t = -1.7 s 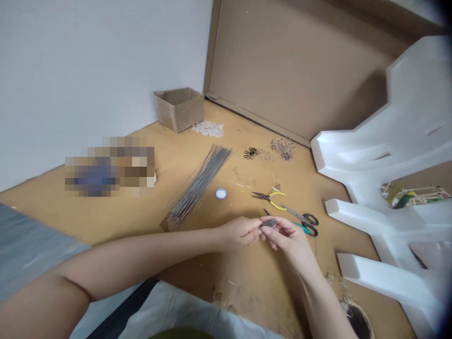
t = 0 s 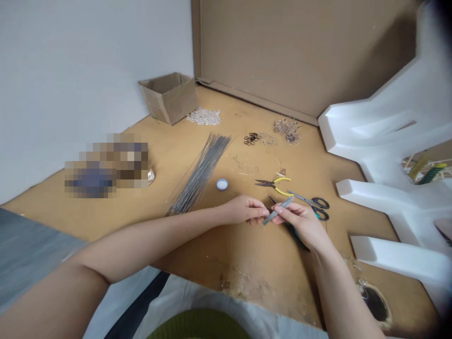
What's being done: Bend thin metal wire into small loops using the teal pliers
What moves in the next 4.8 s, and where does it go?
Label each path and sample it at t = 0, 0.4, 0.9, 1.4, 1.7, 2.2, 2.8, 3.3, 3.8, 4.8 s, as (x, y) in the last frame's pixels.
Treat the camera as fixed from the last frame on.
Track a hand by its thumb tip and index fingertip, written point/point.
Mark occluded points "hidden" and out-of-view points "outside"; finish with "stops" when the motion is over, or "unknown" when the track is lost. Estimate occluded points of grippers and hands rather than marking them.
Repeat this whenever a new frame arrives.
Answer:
left hand: (269, 212)/(268, 219) (264, 201)/(267, 204) (268, 219)/(269, 219) (268, 213)/(268, 216) (268, 211)/(269, 215) (269, 211)/(269, 215) (268, 215)/(266, 223) (269, 218)/(267, 227) (272, 219)/(266, 229) (279, 225)/(279, 237)
right hand: (277, 209)/(273, 209) (272, 213)/(270, 219) (273, 211)/(270, 216) (275, 207)/(270, 210) (275, 206)/(270, 205) (275, 205)/(271, 201) (272, 206)/(268, 204) (271, 209)/(266, 208) (274, 208)/(266, 204) (275, 209)/(264, 210)

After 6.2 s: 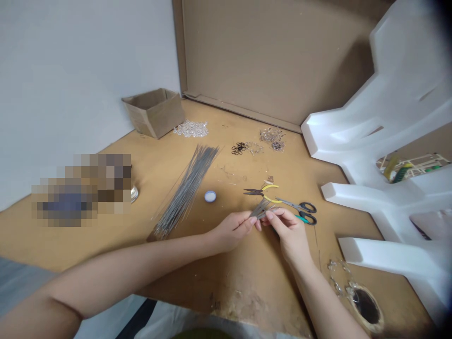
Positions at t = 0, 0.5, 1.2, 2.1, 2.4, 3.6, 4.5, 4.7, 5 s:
teal-handled pliers: (287, 219) (287, 219) (279, 226) (282, 234) (281, 231) (280, 235) (280, 230) (278, 226) (277, 221)
right hand: (268, 215)/(268, 218) (269, 212)/(265, 213) (283, 238)/(287, 209) (292, 264)/(272, 234) (289, 260)/(272, 231) (282, 254)/(275, 243) (274, 235)/(282, 242) (272, 233)/(279, 238) (274, 235)/(271, 230)

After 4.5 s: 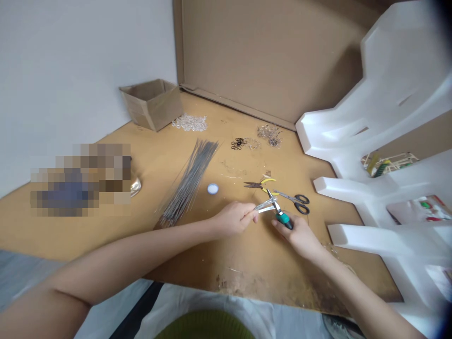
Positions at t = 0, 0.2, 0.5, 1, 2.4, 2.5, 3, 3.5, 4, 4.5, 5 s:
teal-handled pliers: (281, 216) (279, 213) (278, 208) (279, 211) (280, 210) (280, 209) (275, 206) (277, 205) (280, 209) (280, 213) (279, 218)
bundle of short wires: (261, 207) (259, 204) (260, 202) (260, 205) (261, 200) (261, 200) (258, 198) (260, 198) (261, 199) stops
right hand: (274, 222)/(281, 228) (272, 220)/(278, 225) (274, 221)/(271, 217) (273, 219)/(277, 221) (273, 221)/(269, 217) (273, 220)/(272, 219) (271, 215)/(276, 218) (271, 215)/(272, 215) (275, 222)/(270, 215) (277, 226)/(271, 217) (278, 231)/(266, 220)

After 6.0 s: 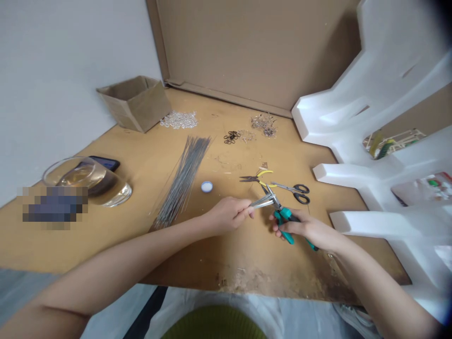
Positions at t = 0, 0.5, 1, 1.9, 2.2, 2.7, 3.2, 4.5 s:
teal-handled pliers: (282, 216) (280, 213) (277, 210) (274, 207) (273, 205) (273, 202) (270, 200) (279, 200)
right hand: (280, 228)/(273, 222) (277, 225)/(275, 224) (271, 216)/(276, 220) (271, 217)/(268, 215) (265, 210)/(270, 215) (267, 211)/(268, 212) (265, 206)/(270, 211) (272, 211)/(270, 208)

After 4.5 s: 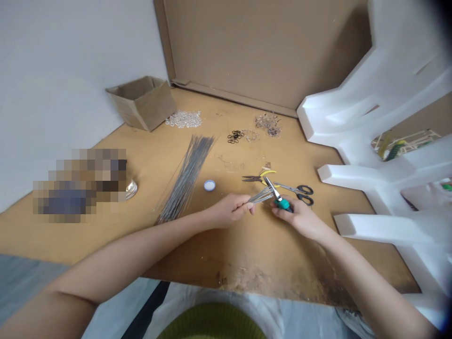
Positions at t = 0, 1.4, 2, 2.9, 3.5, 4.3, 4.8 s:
bundle of short wires: (259, 197) (263, 203) (264, 204) (264, 204) (262, 200) (254, 190) (264, 163)
left hand: (253, 206)/(252, 214) (256, 212)/(252, 222) (256, 213)/(255, 222) (259, 214)/(255, 226) (260, 209)/(257, 221) (255, 198)/(256, 209) (254, 165)/(252, 166)
right hand: (274, 211)/(272, 208) (277, 208)/(279, 210) (282, 206)/(282, 211) (283, 210)/(281, 214) (277, 216)/(273, 207) (269, 199)/(263, 202) (276, 199)/(270, 207)

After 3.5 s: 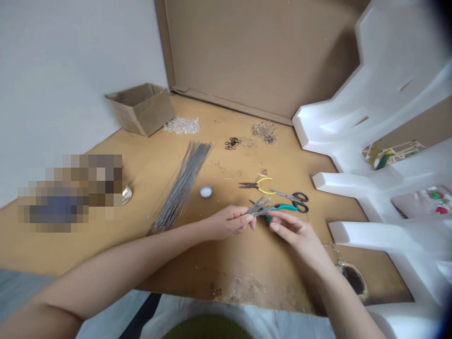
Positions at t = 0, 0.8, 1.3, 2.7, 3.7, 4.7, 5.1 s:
teal-handled pliers: (274, 211) (274, 211) (274, 211) (274, 211) (271, 217) (288, 200) (281, 204)
bundle of short wires: (256, 208) (249, 198) (260, 170) (257, 173) stops
bundle of short wires: hidden (259, 211) (265, 210) (263, 217) (252, 211) (267, 181) (266, 185)
left hand: (255, 218)/(252, 229) (250, 206)/(251, 217) (250, 172)/(248, 173) (263, 227)/(263, 239) (251, 215)/(253, 223) (268, 188)/(275, 189) (264, 189)/(274, 190)
right hand: (272, 225)/(267, 216) (264, 207)/(258, 210) (271, 207)/(265, 215) (260, 220)/(256, 228) (279, 233)/(275, 206) (287, 216)/(276, 197) (281, 220)/(271, 203)

